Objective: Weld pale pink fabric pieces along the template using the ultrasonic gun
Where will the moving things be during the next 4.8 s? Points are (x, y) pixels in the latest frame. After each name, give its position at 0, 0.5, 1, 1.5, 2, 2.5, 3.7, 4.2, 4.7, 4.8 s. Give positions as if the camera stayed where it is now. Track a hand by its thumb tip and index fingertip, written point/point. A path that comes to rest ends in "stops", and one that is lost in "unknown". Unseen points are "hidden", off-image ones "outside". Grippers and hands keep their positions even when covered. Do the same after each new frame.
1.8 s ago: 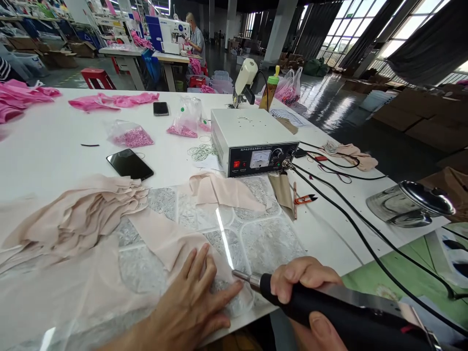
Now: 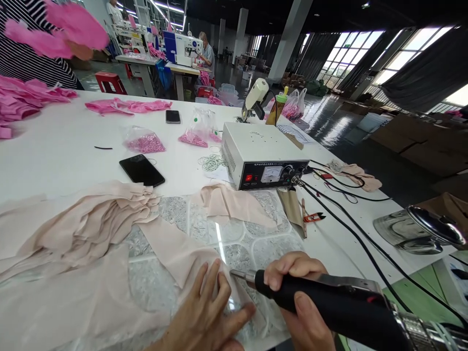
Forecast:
black ultrasonic welding gun: (333, 305) (326, 296) (316, 292) (309, 284) (390, 341) outside outside outside outside outside
pale pink fabric piece: (184, 259) (184, 259) (184, 259) (184, 259) (183, 254) (187, 266) (201, 285) (204, 288) (210, 285) (208, 284)
left hand: (250, 348)/(259, 301) outside/(255, 300) outside/(256, 300) outside/(256, 301) (209, 275)/(232, 263) (237, 258)/(231, 258) (236, 271)/(228, 274) (236, 277)/(238, 281) (236, 272)/(253, 262) (234, 269)/(248, 257)
right hand: (302, 288)/(295, 280) (293, 280)/(287, 272) (288, 275)/(282, 268) (279, 268)/(274, 262) (363, 322)/(342, 296) (379, 329)/(365, 308) (369, 335)/(357, 312) (401, 346)/(386, 319) (398, 345)/(379, 315) (394, 344)/(377, 316)

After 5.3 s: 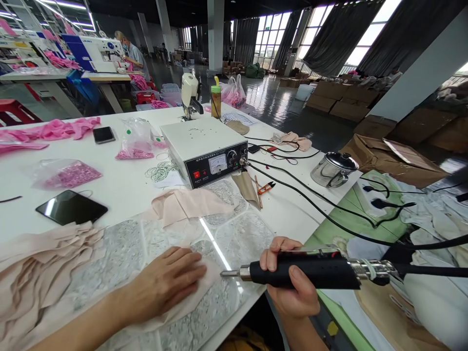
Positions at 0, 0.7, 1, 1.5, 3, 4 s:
black ultrasonic welding gun: (309, 271) (319, 277) (313, 278) (297, 268) (293, 264) (291, 265)
left hand: (192, 279)/(208, 271) (174, 285)/(193, 269) (173, 285)/(196, 275) (186, 271)/(209, 267) (196, 275)/(213, 272) (195, 272)/(213, 274)
right hand: (295, 266)/(284, 251) (304, 272)/(292, 256) (299, 273)/(289, 256) (283, 263)/(275, 247) (280, 262)/(272, 247) (278, 260)/(270, 247)

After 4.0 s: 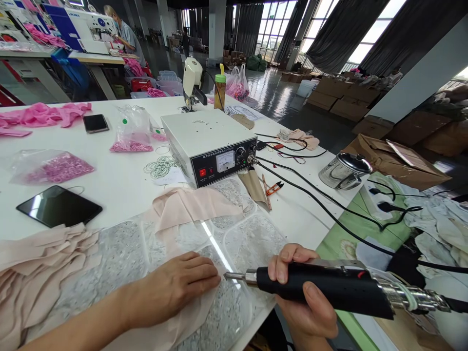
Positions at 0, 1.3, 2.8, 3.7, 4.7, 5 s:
left hand: (206, 285)/(225, 286) (210, 285)/(220, 292) (213, 290)/(220, 300) (213, 289)/(214, 301) (212, 289)/(218, 305) (213, 291)/(215, 302)
right hand: (309, 280)/(297, 263) (311, 281)/(300, 264) (309, 277)/(298, 260) (309, 282)/(297, 266) (304, 282)/(293, 269) (301, 279)/(290, 270)

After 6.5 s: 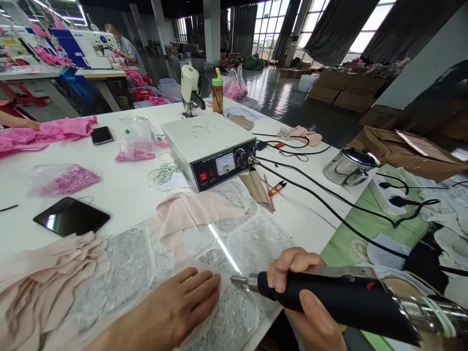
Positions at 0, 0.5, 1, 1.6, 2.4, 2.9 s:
black ultrasonic welding gun: (336, 300) (328, 298) (327, 294) (314, 290) (317, 292) (293, 276)
left hand: (207, 304)/(224, 296) (209, 306)/(222, 295) (211, 303)/(229, 286) (212, 307)/(229, 288) (214, 319)/(226, 289) (215, 314)/(227, 291)
right hand: (307, 287)/(296, 275) (308, 289)/(294, 278) (308, 288)/(294, 274) (286, 278)/(279, 270) (291, 282)/(281, 267) (268, 271)/(262, 258)

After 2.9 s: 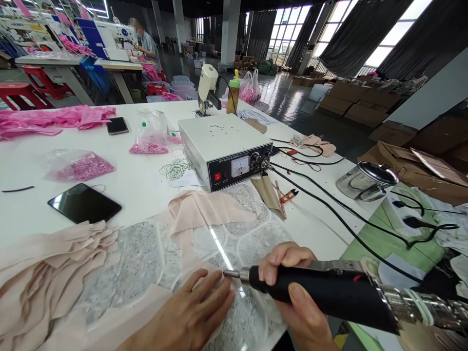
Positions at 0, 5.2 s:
left hand: (224, 318)/(237, 296) (214, 326)/(217, 292)

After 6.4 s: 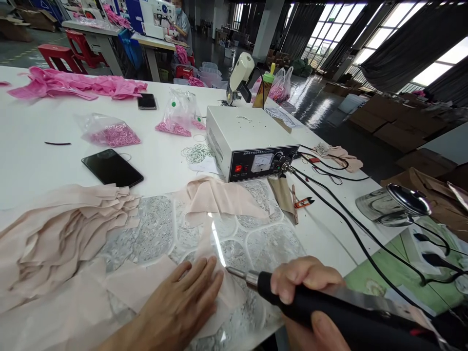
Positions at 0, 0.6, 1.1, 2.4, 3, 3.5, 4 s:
black ultrasonic welding gun: hidden (359, 341) (353, 330) hidden outside outside outside
pale pink fabric piece: (199, 291) (199, 291) (199, 291) (199, 291) (207, 292) (206, 289) (210, 292)
left hand: (214, 299)/(225, 276) (218, 303)/(230, 278) (212, 304)/(232, 278) (209, 311)/(224, 288) (203, 301)/(224, 286) (209, 287)/(221, 277) (224, 278)/(222, 277)

